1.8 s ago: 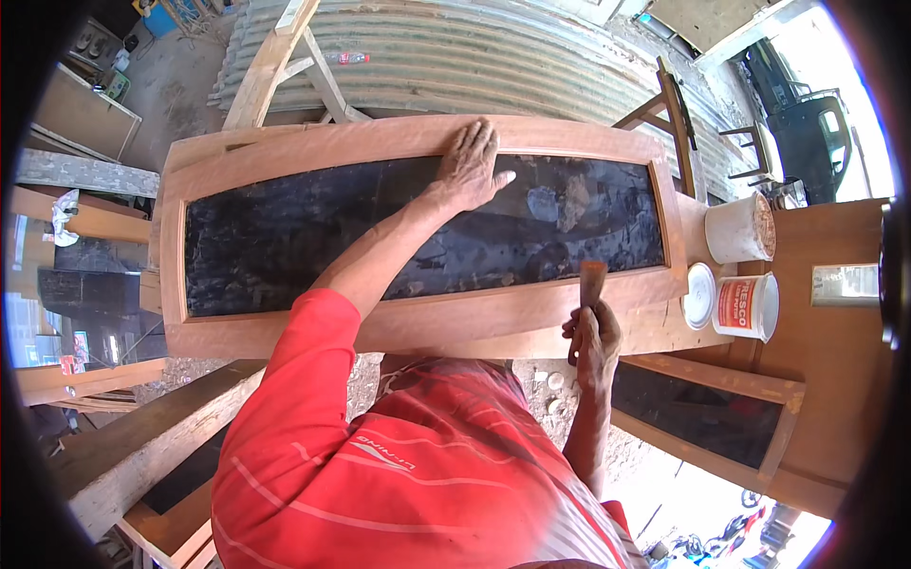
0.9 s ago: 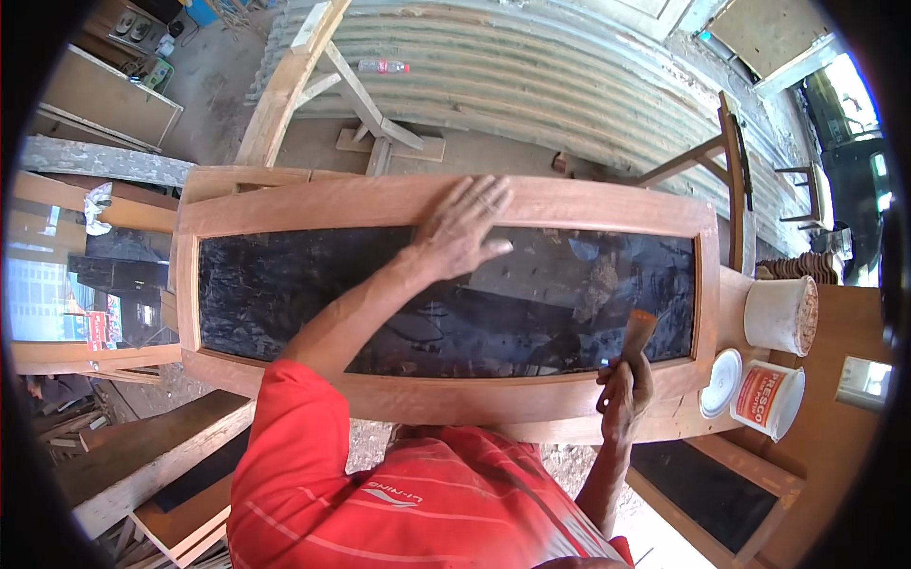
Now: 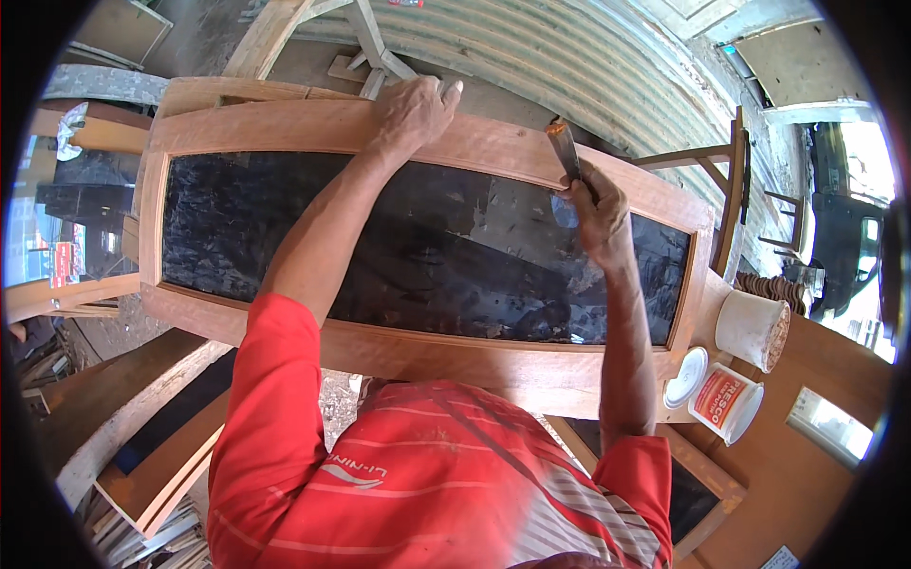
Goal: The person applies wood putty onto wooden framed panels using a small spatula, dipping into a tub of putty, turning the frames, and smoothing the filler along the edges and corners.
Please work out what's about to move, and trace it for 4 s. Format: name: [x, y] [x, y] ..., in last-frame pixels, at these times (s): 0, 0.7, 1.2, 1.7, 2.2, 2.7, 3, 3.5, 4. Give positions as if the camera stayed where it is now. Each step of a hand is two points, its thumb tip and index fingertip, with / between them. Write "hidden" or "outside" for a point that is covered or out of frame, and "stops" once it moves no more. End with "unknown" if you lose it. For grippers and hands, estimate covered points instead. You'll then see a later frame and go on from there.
small metal putty spatula: [568, 156] [558, 132] [562, 132] [552, 137] [539, 150] [527, 155] [528, 156] [529, 140] [513, 157]
wooden framed panel with dark glass: [430, 248] [422, 244] [426, 247] [422, 249] [421, 250] [420, 250] [420, 246] [415, 245] [411, 253]
right hand: [578, 184]/[568, 175] [583, 145]/[563, 134] [583, 138]/[566, 127] [575, 146]/[552, 136] [565, 183]/[548, 155] [545, 179]/[532, 155] [540, 178]/[533, 158] [533, 171]/[531, 157] [530, 187]/[523, 159]

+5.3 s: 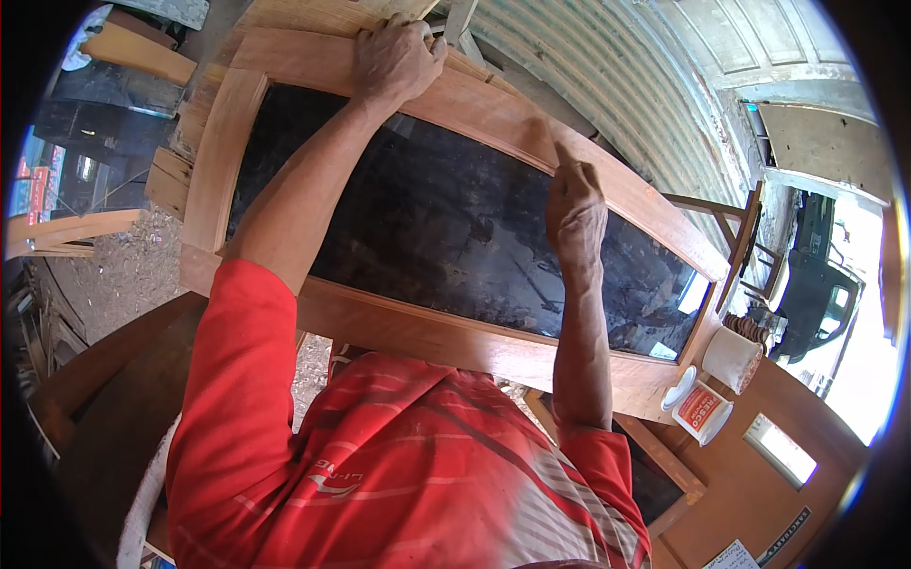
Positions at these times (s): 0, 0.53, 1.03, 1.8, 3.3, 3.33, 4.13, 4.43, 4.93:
small metal putty spatula: [552, 144] [541, 138] [543, 145] [569, 163] [628, 398] [628, 397] [697, 405] [751, 394] [743, 351]
wooden framed panel with dark glass: [463, 228] [464, 229] [461, 228] [467, 229] [599, 264] [600, 263] [603, 255] stops
left hand: [440, 40]/[424, 35] [446, 41]/[426, 37] [445, 43]/[426, 42] [451, 42]/[432, 45] [529, 349]/[547, 325] [529, 348]/[547, 323] [572, 311]/[559, 303] [563, 288]/[541, 285] [549, 282]/[511, 282]
right hand: [561, 170]/[570, 134] [546, 171]/[547, 145] [545, 172]/[548, 147] [568, 184]/[568, 162] [616, 412]/[624, 397] [615, 412]/[624, 397] [687, 419]/[692, 408] [749, 398]/[753, 389] [742, 362]/[740, 360]

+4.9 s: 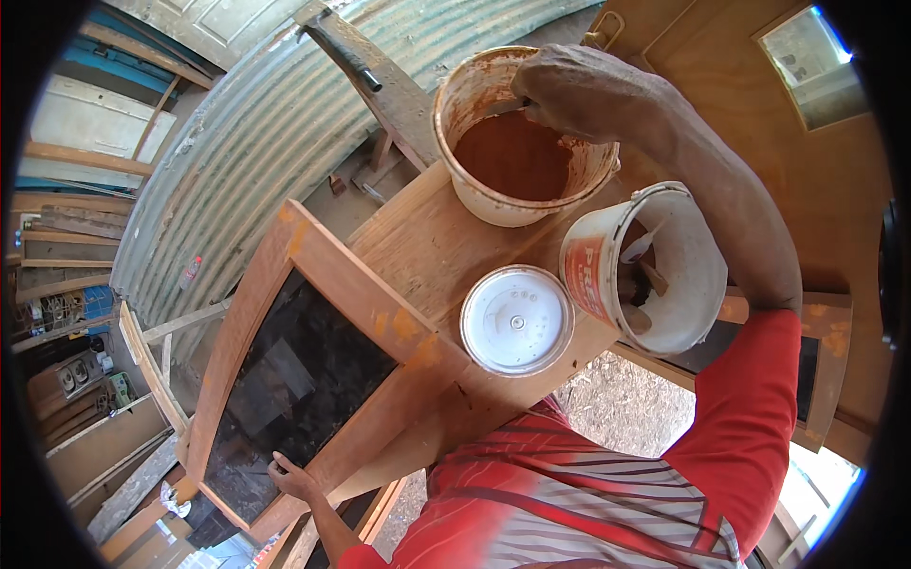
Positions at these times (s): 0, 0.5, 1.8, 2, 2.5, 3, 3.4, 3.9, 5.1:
small metal putty spatula: [510, 104] hidden hidden [524, 119] [586, 104] [596, 55] [196, 536] [195, 548] [254, 521]
wooden framed panel with dark glass: [278, 391] [278, 391] [278, 391] [278, 391] [278, 391] [278, 391] [278, 391] [278, 391] [244, 420]
left hand: [274, 452]/[280, 461] [278, 454]/[282, 461] [281, 447]/[284, 452] [281, 448]/[284, 453] [286, 440]/[283, 439] [349, 524]/[345, 521] [354, 530]/[351, 527] [349, 526]/[348, 521] [274, 515]/[273, 525]
right hand: [545, 110]/[549, 107] [519, 128]/[524, 128] [536, 121]/[546, 123] [548, 127]/[570, 131] [609, 114]/[606, 139] [613, 151]/[595, 98] [233, 549]/[220, 525] [203, 550]/[206, 545] [252, 517]/[250, 517]

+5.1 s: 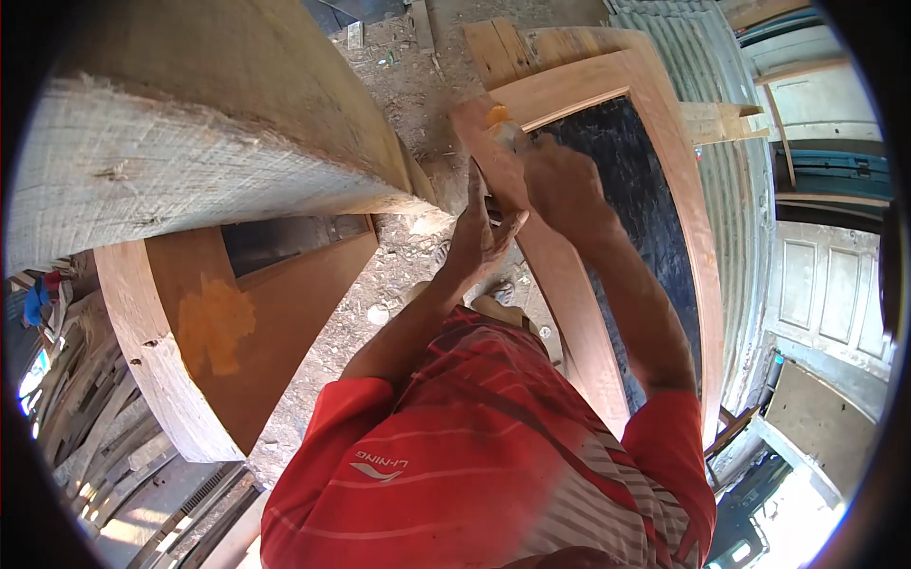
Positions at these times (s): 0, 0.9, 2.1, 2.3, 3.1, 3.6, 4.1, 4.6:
small metal putty spatula: [510, 137] [556, 157] [625, 205] [643, 147] [621, 74] [624, 68] [630, 82] [628, 86]
wooden framed panel with dark glass: [638, 242] [634, 270] [634, 266] [635, 267] [623, 259] stops
right hand: [535, 161]/[523, 135] [585, 174]/[576, 164] [651, 210]/[636, 198] [680, 164]/[662, 155] [626, 91]/[620, 79] [633, 79]/[627, 83] [639, 93]/[631, 93] [641, 95]/[633, 99]

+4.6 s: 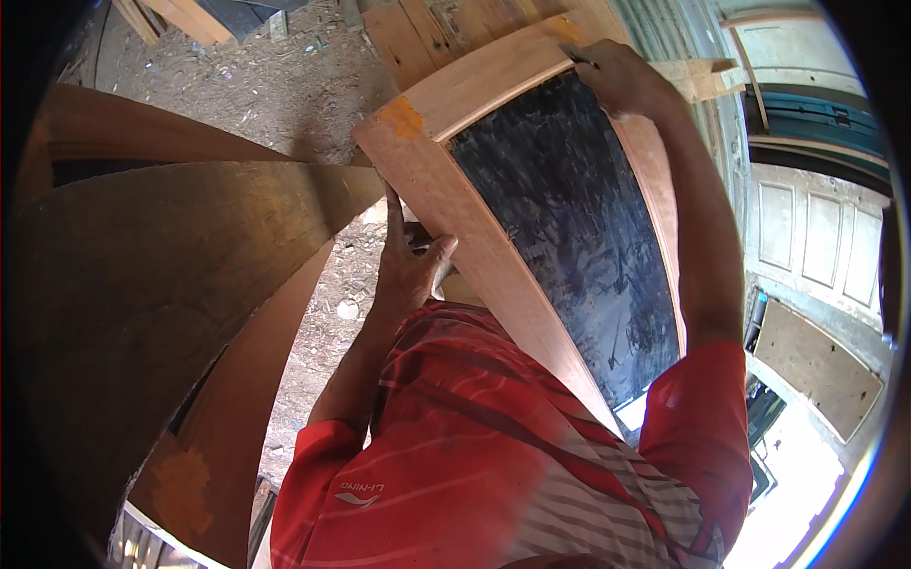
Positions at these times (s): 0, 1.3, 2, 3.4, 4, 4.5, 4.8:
small metal putty spatula: [574, 54] [591, 66] [592, 43] [450, 136] [439, 98] [427, 116] [424, 114]
right hand: [592, 65]/[582, 68] [594, 70]/[584, 54] [598, 58]/[588, 40] [478, 139]/[461, 119] [467, 107]/[459, 91] [445, 128]/[452, 115] [446, 126]/[464, 121]

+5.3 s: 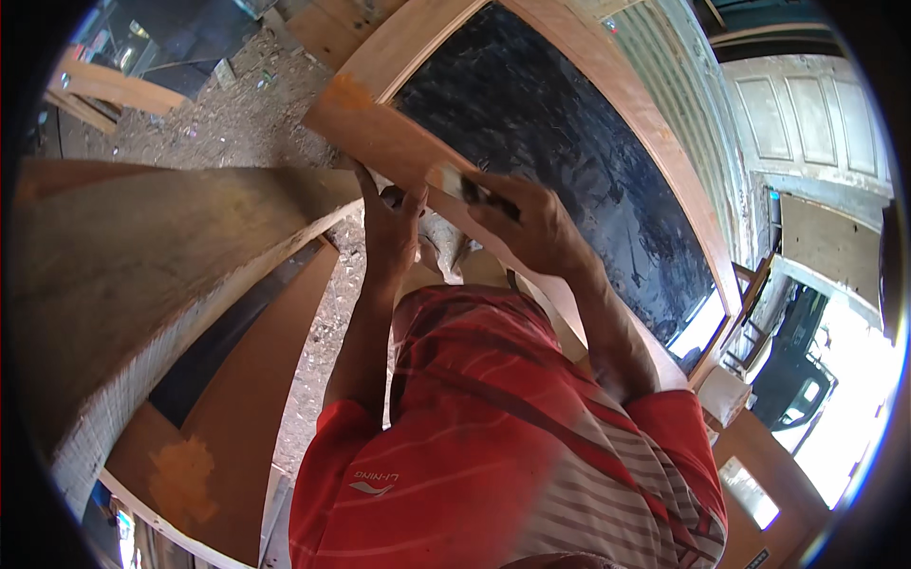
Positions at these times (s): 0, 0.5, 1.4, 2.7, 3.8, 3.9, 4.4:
small metal putty spatula: [458, 185] [562, 268] [618, 299] [602, 235] [617, 380] [624, 375] [682, 304]
wooden framed panel with dark glass: [591, 178] [611, 214] [611, 214] [583, 227] [629, 246] stops
left hand: [426, 184]/[358, 159] [397, 195]/[351, 169] [576, 161]/[578, 142] [577, 47]/[561, 34] [574, 339]/[625, 314] [577, 339]/[627, 318] [592, 349]/[631, 318]
right hand: [478, 214]/[472, 175] [565, 297]/[574, 258] [613, 315]/[617, 292] [594, 259]/[605, 242] [602, 392]/[614, 379] [611, 388]/[622, 375] [673, 319]/[683, 307]

